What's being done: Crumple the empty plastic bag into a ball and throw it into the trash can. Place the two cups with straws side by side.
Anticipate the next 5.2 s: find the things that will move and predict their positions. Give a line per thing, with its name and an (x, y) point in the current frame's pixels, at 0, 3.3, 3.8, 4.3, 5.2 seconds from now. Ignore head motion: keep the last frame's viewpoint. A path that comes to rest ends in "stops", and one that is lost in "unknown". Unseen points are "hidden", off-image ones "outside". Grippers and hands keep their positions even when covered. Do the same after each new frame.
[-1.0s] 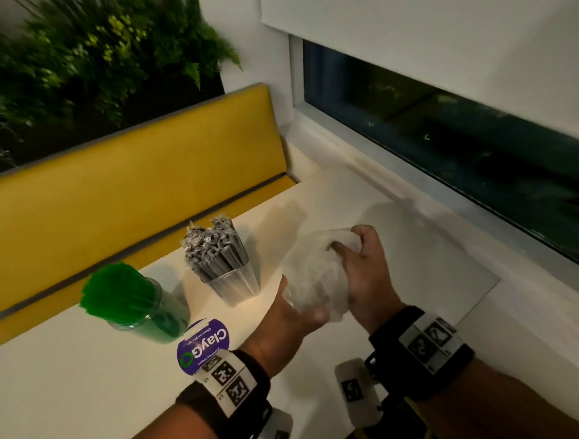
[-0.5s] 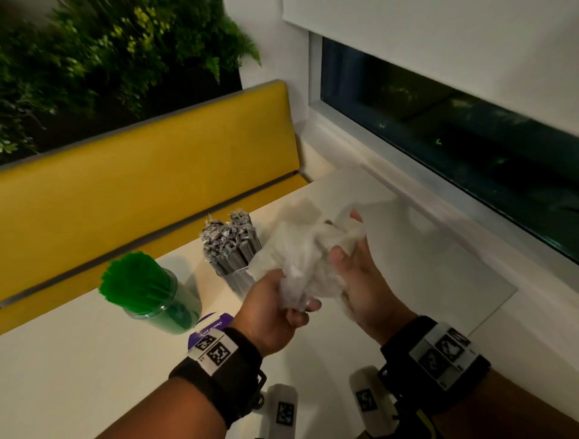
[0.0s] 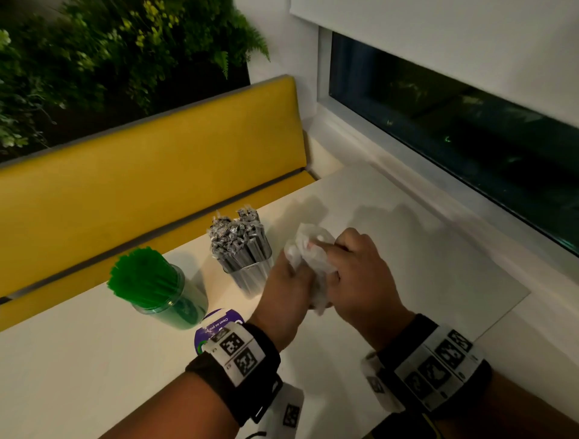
clear cup of green straws: (159, 289) (159, 289) (159, 289) (159, 289) (179, 229)
clear square cup of wrapped gray straws: (242, 252) (242, 252) (242, 252) (242, 252) (243, 199)

